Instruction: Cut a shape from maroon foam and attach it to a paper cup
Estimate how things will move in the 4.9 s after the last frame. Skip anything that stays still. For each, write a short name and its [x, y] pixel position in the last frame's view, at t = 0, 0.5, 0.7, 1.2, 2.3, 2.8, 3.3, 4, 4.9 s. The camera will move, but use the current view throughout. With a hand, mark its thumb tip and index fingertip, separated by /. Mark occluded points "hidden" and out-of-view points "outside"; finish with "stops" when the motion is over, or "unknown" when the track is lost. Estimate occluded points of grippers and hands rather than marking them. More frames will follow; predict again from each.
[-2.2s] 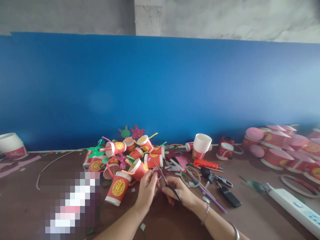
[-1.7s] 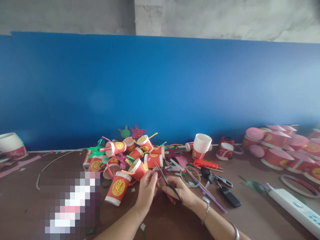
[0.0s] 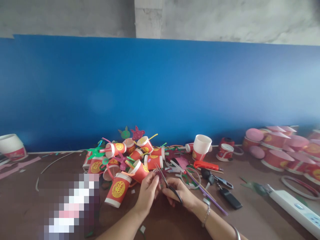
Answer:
black-handled scissors: [169, 185] [169, 185] [169, 185] [169, 185] [169, 185] [169, 185] [169, 185] [170, 182] [178, 173]
small maroon foam cutout: [158, 175] [159, 177] [159, 177] [159, 177] [159, 175] [158, 175] [158, 176] [158, 176] [156, 182]
left hand: [160, 175]/[158, 183] [159, 174]/[157, 183] [158, 173]/[157, 182] [159, 175]/[158, 183] [162, 176]/[161, 186] [161, 175]/[160, 186] [160, 174]/[158, 186] [160, 175]/[158, 186] [153, 176]/[156, 179]
right hand: [162, 192]/[165, 192] [162, 191]/[166, 193] [162, 192]/[166, 193] [162, 192]/[165, 193] [162, 192]/[164, 192] [163, 191]/[164, 193] [162, 192]/[164, 194] [163, 187]/[168, 189] [173, 175]/[173, 172]

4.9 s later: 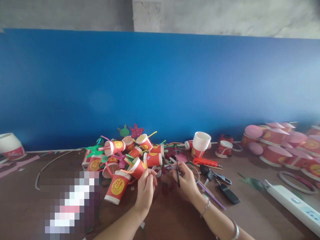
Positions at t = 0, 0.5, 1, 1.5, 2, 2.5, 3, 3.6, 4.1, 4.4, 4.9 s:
black-handled scissors: [178, 170] [183, 167] [187, 167] [186, 166] [189, 166] [181, 179] [168, 180] stops
maroon foam sheet: [181, 159] [181, 159] [181, 160] [183, 160] [191, 160] [160, 164] [145, 160] [151, 162] stops
left hand: [152, 173]/[155, 177] [158, 180]/[156, 191] [178, 214]/[167, 221] [177, 209]/[166, 217] [169, 185]/[168, 198] [158, 172]/[158, 177] [150, 168]/[150, 176] [154, 171]/[152, 179] stops
right hand: [172, 172]/[172, 168] [176, 166]/[179, 165] [180, 164]/[183, 163] [184, 163]/[186, 156] [189, 164]/[187, 158] [173, 179]/[172, 172] [161, 186]/[162, 186] stops

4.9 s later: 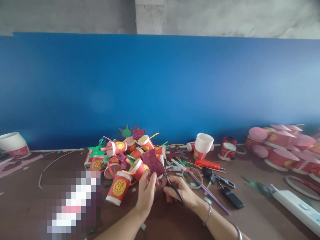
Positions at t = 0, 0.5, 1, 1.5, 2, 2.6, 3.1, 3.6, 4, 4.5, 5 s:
left hand: [155, 173]/[154, 182] [155, 173]/[153, 182] [157, 172]/[155, 184] [159, 174]/[156, 184] [160, 174]/[157, 185] [162, 175]/[158, 185] [161, 174]/[156, 184] [158, 174]/[154, 184] [156, 173]/[153, 184] [155, 173]/[152, 183] [151, 171]/[151, 181]

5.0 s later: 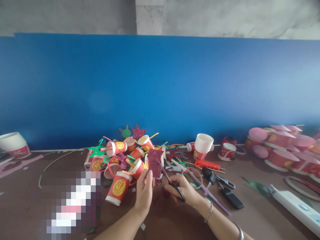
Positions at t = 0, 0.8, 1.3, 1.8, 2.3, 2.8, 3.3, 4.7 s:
maroon foam sheet: [155, 163] [160, 166] [161, 165] [163, 166] [164, 168] [165, 172] stops
left hand: [151, 171]/[151, 181] [162, 176]/[158, 192] [161, 176]/[156, 187] [155, 172]/[152, 182] [160, 173]/[156, 183] stops
right hand: [163, 187]/[169, 193] [164, 189]/[167, 192] [166, 189]/[169, 192] [165, 188]/[171, 194] [164, 192]/[168, 195] [164, 195]/[168, 195] stops

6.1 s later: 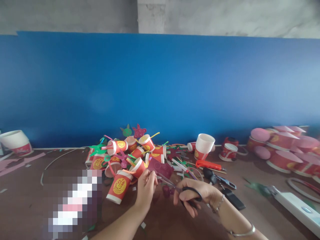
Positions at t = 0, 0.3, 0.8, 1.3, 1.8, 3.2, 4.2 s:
black-handled scissors: [177, 187] [177, 185] [171, 185] [171, 185] [171, 185] stops
maroon foam sheet: [161, 169] [161, 170] [165, 175] stops
left hand: [155, 171]/[154, 183] [156, 172]/[154, 183] [161, 175]/[158, 185] [163, 178]/[160, 185] [164, 177]/[160, 186] [161, 175]/[159, 182] [162, 176]/[159, 187]
right hand: [178, 197]/[175, 205] [178, 194]/[175, 202] [170, 192]/[162, 191] [167, 193]/[165, 195] [166, 192]/[165, 195] [167, 193]/[168, 197] [169, 193]/[170, 198]

